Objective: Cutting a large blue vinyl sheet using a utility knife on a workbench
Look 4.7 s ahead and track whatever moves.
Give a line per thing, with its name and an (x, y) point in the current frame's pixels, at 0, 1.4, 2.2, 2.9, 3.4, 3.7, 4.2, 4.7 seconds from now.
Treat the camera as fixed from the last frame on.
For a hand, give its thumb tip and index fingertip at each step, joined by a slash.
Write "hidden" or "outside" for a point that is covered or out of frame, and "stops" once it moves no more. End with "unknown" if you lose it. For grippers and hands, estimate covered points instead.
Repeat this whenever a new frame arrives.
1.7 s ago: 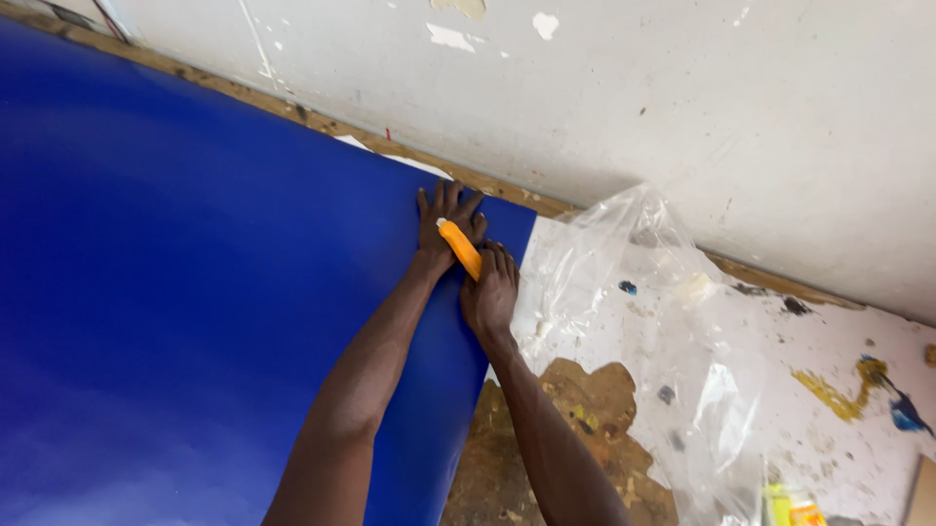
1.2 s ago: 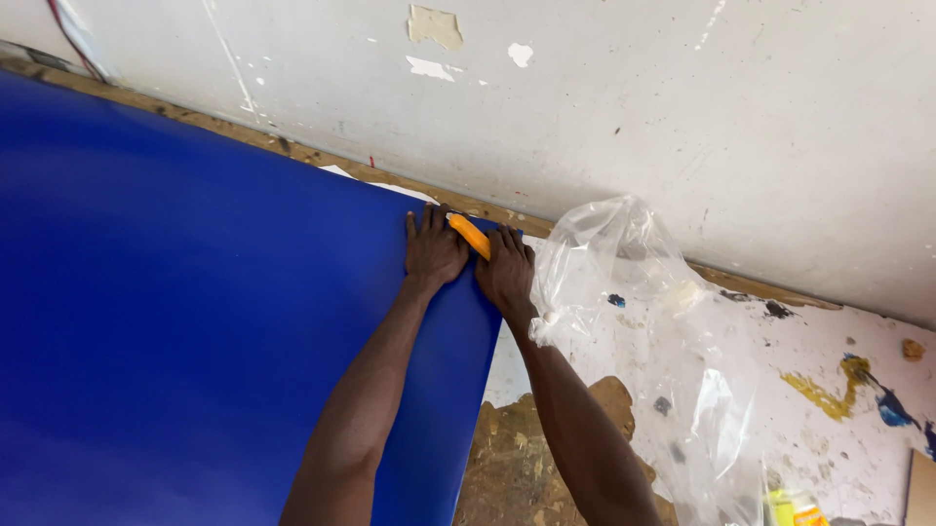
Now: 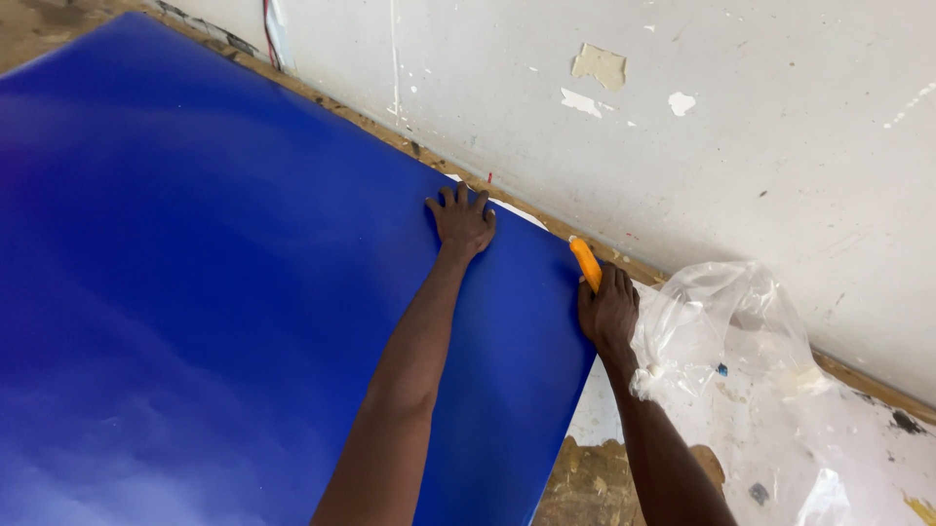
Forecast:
orange utility knife: (586, 263) outside outside outside outside outside outside outside
large blue vinyl sheet: (219, 336) (237, 381) (237, 381) (237, 381) (237, 381) (237, 381) (237, 381) outside
left hand: (490, 211)/(485, 194) (393, 466)/(382, 408) outside outside outside outside outside outside
right hand: (586, 278)/(600, 272) outside outside outside outside outside outside outside

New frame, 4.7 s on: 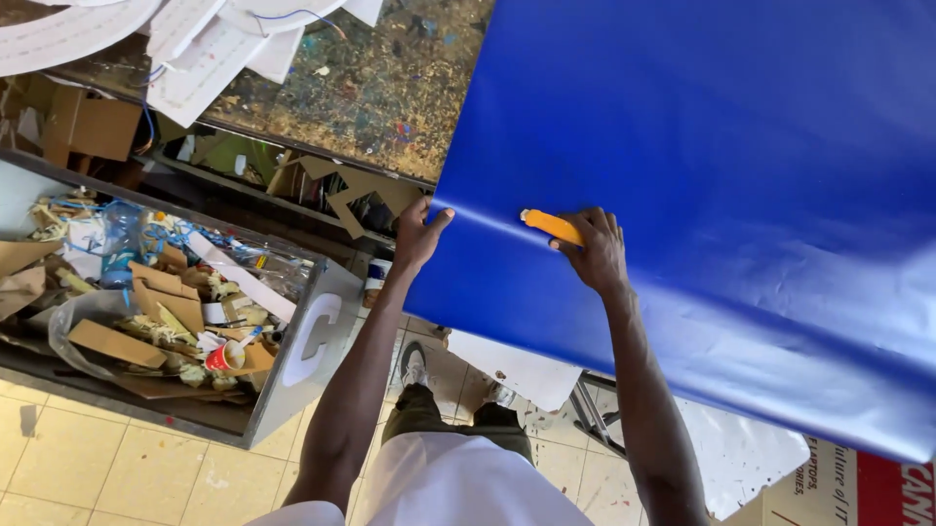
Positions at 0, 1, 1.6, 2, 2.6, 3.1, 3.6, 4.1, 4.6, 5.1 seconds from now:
orange utility knife: (553, 226) (649, 199) (727, 209) (732, 207) (737, 202) (737, 198) (738, 194) (739, 192) (757, 215) (765, 223)
large blue vinyl sheet: (717, 161) (749, 135) (738, 147) stops
left hand: (453, 207)/(452, 200) (465, 198)/(459, 183) (637, 208)/(629, 170) stops
right hand: (549, 241)/(558, 220) (635, 209)/(662, 201) (712, 217)/(739, 220) (721, 214)/(748, 209) (727, 209)/(751, 203) (727, 206)/(752, 199) (726, 201)/(751, 195) (729, 199)/(752, 192) (746, 224)/(769, 225) (756, 230)/(774, 232)

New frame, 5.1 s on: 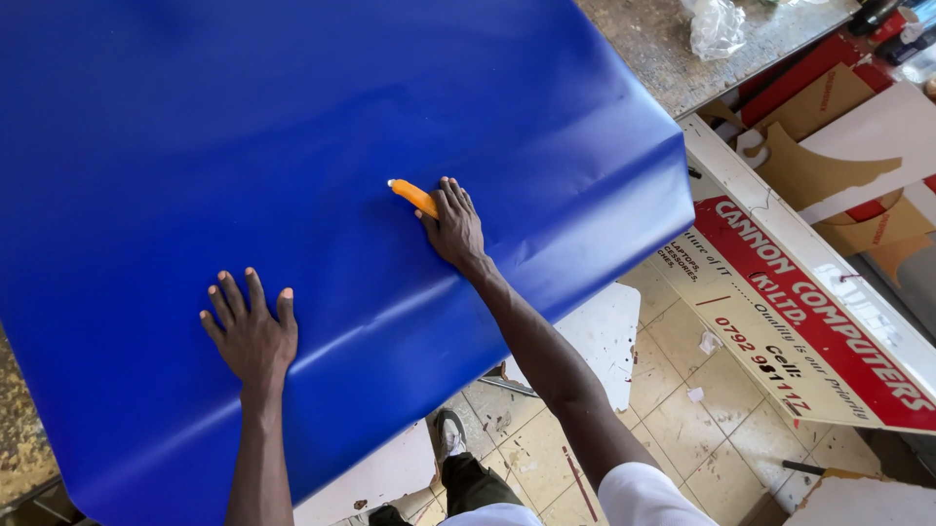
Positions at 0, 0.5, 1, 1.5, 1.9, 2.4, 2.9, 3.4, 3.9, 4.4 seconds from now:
orange utility knife: (415, 197) (413, 197) (433, 203) (484, 258) (467, 269) (423, 287) (279, 360) (212, 448) (193, 480) (177, 498)
left hand: (288, 290)/(248, 269) (287, 287)/(246, 267) (286, 287)/(245, 269) (289, 286)/(250, 269) (313, 302)/(292, 281) (362, 322)/(331, 291) (144, 447)/(101, 451) (110, 480)/(119, 469) (36, 522)/(31, 512) outside/(134, 483)
right hand: (412, 210)/(430, 196) (410, 210)/(428, 195) (441, 209)/(448, 201) (495, 259)/(493, 244) (483, 271)/(475, 249) (436, 290)/(423, 276) (296, 380)/(279, 361) (239, 484)/(218, 454) (208, 489)/(187, 484) (166, 496)/(180, 516)

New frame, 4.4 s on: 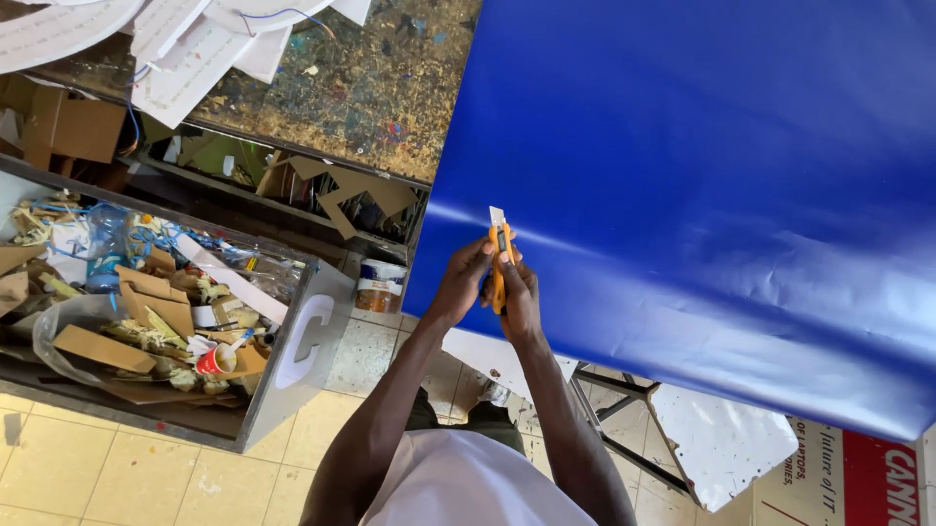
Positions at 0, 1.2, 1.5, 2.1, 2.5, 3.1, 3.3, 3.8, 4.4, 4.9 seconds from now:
orange utility knife: (500, 262) (502, 217) (503, 216) (485, 223) (486, 223) (462, 207) (459, 210) (448, 211) (438, 210) (445, 212)
large blue vinyl sheet: (717, 161) (719, 160) (724, 163) (674, 165) (699, 166) (707, 169) (703, 162) stops
left hand: (491, 240)/(516, 231) (453, 202)/(430, 194) (451, 207)/(431, 190) (437, 203)/(419, 187) (443, 207)/(415, 196) (436, 205)/(426, 201) (430, 210)/(423, 206) stops
right hand: (501, 254)/(487, 272) (496, 220)/(503, 216) (494, 224)/(501, 215) (488, 233)/(495, 217) (492, 231)/(495, 216) (470, 220)/(476, 210) (468, 219)/(473, 214) (459, 219)/(464, 213) (459, 216)/(460, 216) (469, 215)/(468, 220)

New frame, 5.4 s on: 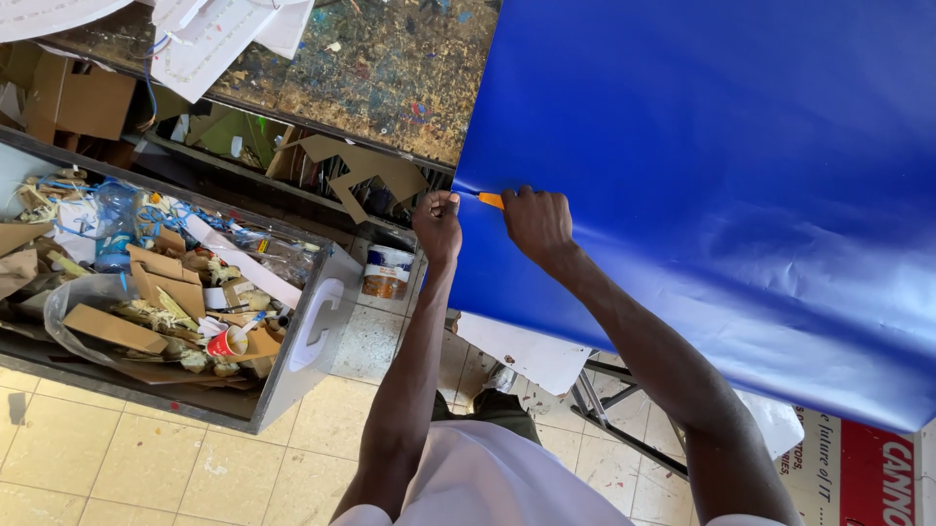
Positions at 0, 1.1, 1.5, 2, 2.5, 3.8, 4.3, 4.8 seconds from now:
orange utility knife: (493, 200) (526, 206) (529, 206) (544, 203) (538, 202) (534, 212) (532, 212) (552, 199)
left hand: (453, 196)/(452, 194) (474, 192)/(439, 163) (481, 186)/(456, 151) (479, 186)/(451, 161) (486, 178)/(454, 143) (516, 208)/(510, 183) (515, 207)/(509, 180) (507, 200)/(514, 171)
right hand: (517, 204)/(516, 209) (539, 214)/(541, 204) (541, 214)/(535, 201) (552, 214)/(543, 199) (548, 211)/(542, 199) (544, 225)/(542, 207) (544, 225)/(544, 212) (557, 212)/(558, 197)

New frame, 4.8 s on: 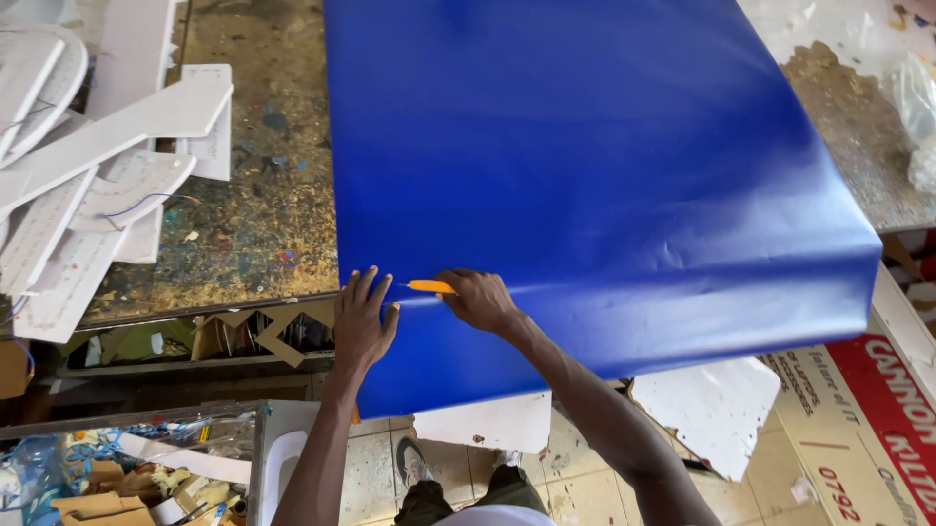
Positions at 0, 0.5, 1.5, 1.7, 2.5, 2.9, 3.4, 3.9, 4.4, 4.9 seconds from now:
orange utility knife: (433, 286) (394, 210) (381, 142) (384, 146) (358, 37) (360, 41) (404, 155) (403, 161) (429, 135) (450, 247)
left hand: (394, 304)/(390, 277) (394, 283)/(387, 278) (367, 63)/(365, 47) (371, 40)/(361, 22) (370, 30)/(358, 15) (366, 24)/(356, 12) (369, 26)/(360, 10) (329, 35)/(318, 24) (405, 239)/(400, 217) (403, 235)/(396, 215)
right hand: (441, 295)/(437, 282) (396, 238)/(402, 195) (371, 144)/(381, 140) (374, 149)/(384, 147) (371, 57)/(366, 44) (371, 59)/(368, 45) (414, 172)/(411, 153) (413, 180)/(419, 166) (416, 139)/(429, 153) (462, 262)/(460, 252)

